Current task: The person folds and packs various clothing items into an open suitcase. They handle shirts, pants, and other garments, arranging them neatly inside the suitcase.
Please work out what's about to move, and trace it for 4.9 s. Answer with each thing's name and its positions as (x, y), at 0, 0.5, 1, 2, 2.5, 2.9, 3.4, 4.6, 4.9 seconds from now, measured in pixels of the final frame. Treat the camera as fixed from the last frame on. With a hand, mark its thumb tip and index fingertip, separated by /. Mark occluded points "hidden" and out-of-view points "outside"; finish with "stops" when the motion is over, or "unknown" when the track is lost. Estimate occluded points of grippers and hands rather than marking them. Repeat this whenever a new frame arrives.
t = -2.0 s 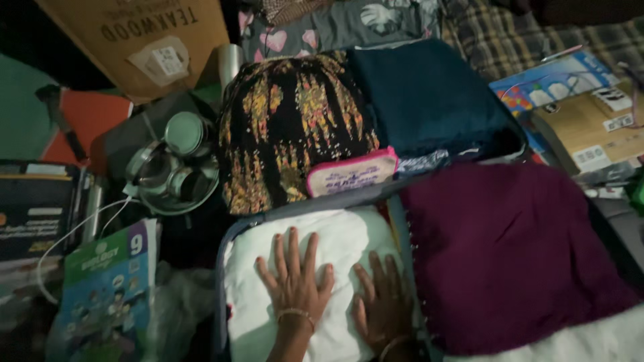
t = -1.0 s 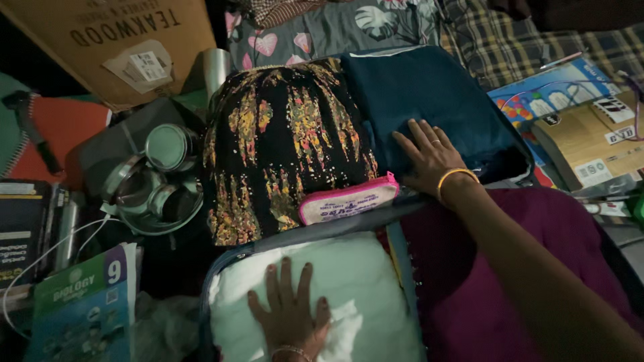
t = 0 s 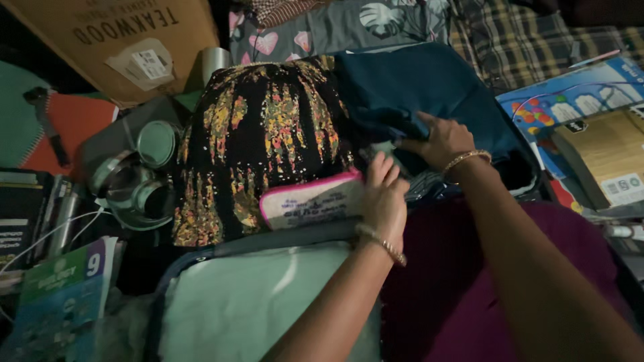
dark teal folded garment: (425, 103) (423, 102) (429, 106) (508, 207) outside outside outside outside outside
left hand: (404, 182)/(383, 151) (378, 149)/(378, 147) (387, 138)/(389, 133) (305, 151)/(340, 141) outside outside outside outside outside
right hand: (395, 145)/(416, 112) (400, 144)/(423, 116) (402, 163)/(419, 114) (446, 198)/(482, 159) (426, 326)/(448, 318) (403, 353)/(420, 360) outside outside outside

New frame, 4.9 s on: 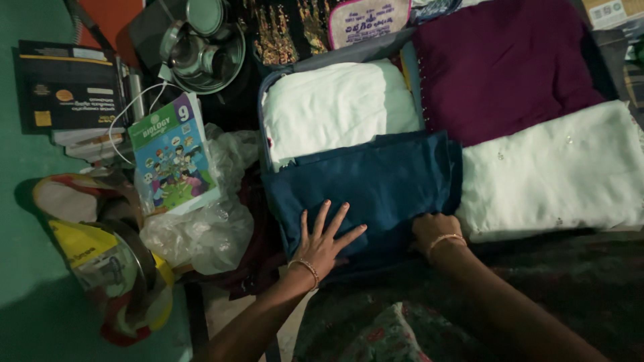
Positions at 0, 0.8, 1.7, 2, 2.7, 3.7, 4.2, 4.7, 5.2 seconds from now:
dark teal folded garment: (364, 203) (368, 203) (368, 199) (365, 206) (368, 207) (367, 210) (365, 201) (367, 188) (367, 188)
left hand: (345, 259)/(365, 225) (344, 280)/(331, 269) (354, 192)/(334, 161) (356, 193)/(333, 159) (351, 185)/(314, 157) (334, 293)/(311, 295) (334, 280)/(314, 278) (345, 172)/(331, 144) (348, 164)/(339, 139)
right hand: (409, 247)/(424, 237) (407, 247)/(418, 251) (381, 180)/(392, 146) (378, 178)/(390, 143) (380, 173)/(391, 140) (406, 259)/(412, 260) (404, 255)/(413, 251) (379, 175)/(386, 140) (364, 160)/(373, 126)

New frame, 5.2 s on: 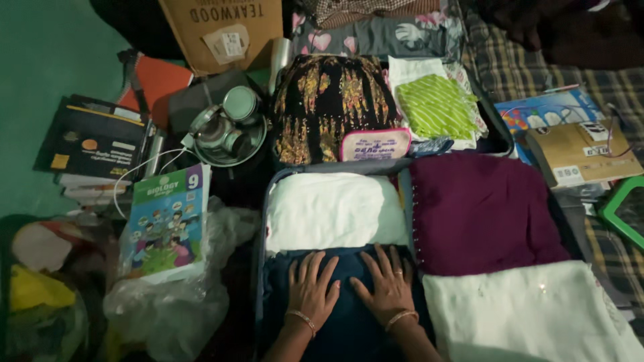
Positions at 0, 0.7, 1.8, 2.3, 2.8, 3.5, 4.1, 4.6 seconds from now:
green striped garment with white cloth: (436, 106) (436, 106) (439, 112) (463, 107) (434, 150) (370, 247) (463, 239) (436, 238)
left hand: (338, 281)/(334, 256) (349, 239)/(342, 212) (349, 239)/(341, 218) (346, 232)/(340, 209) (388, 206)/(382, 188) (362, 230)/(380, 219) (362, 276)/(378, 295) (320, 212)/(352, 204)
right hand: (352, 281)/(365, 250) (425, 143)/(434, 128) (412, 133)/(425, 128) (511, 100)/(500, 93) unknown

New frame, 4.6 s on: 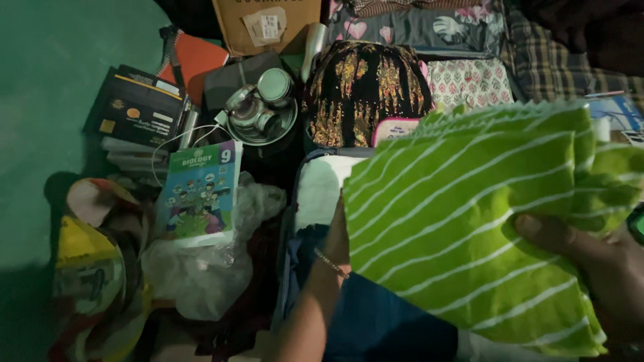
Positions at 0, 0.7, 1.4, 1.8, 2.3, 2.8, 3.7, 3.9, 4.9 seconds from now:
green striped garment with white cloth: (478, 226) (388, 206) (368, 208) (364, 203) (374, 197) (370, 205) (375, 196) stops
left hand: (346, 192)/(380, 187) (313, 191)/(336, 186) (334, 192)/(323, 174) (330, 186)/(308, 161) (361, 191)/(356, 166) (361, 195)/(349, 172) (365, 186)/(352, 164) (365, 185)/(354, 166) (369, 190)/(366, 168)
right hand: (526, 224)/(522, 211) (433, 207)/(429, 204) (406, 212)/(412, 201) (407, 205)/(423, 179) (366, 201)/(375, 173) (365, 202)/(373, 174) (376, 205)/(392, 174) (378, 204)/(394, 174) (475, 125)/(486, 108)

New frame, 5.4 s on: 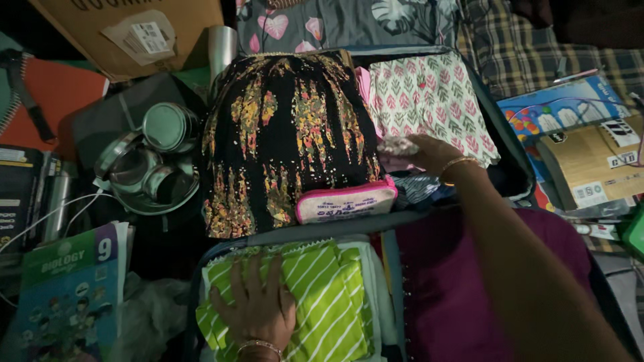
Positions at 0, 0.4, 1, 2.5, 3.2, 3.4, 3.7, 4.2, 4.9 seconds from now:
white leaf-print folded garment: (431, 109) (455, 86) hidden outside outside outside outside outside outside
left hand: (284, 290)/(275, 255) (279, 285)/(271, 255) (283, 268)/(277, 242) outside outside outside outside outside outside
right hand: (411, 161)/(411, 137) (483, 95)/(484, 88) unknown

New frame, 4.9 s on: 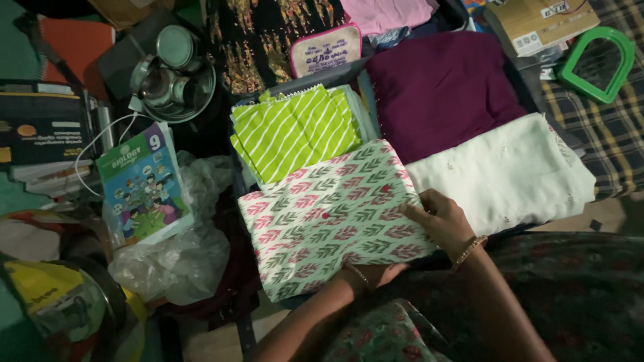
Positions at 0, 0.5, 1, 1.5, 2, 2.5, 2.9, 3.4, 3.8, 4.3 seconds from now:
left hand: (406, 262)/(410, 236) (399, 242)/(401, 226) (405, 252)/(402, 235) (408, 274)/(419, 256) (387, 256)/(400, 237) (385, 278)/(394, 259) (331, 276)/(345, 260) (317, 296)/(331, 282) (318, 292)/(318, 288) (312, 299)/(308, 297)
right hand: (403, 209)/(415, 214) (431, 225)/(436, 226) (422, 230)/(402, 225) (411, 222)/(398, 220) (417, 225)/(400, 215) (412, 231)/(413, 220) (406, 235)/(412, 219) (414, 243)/(421, 220) (390, 259)/(394, 257) (384, 264)/(396, 255)

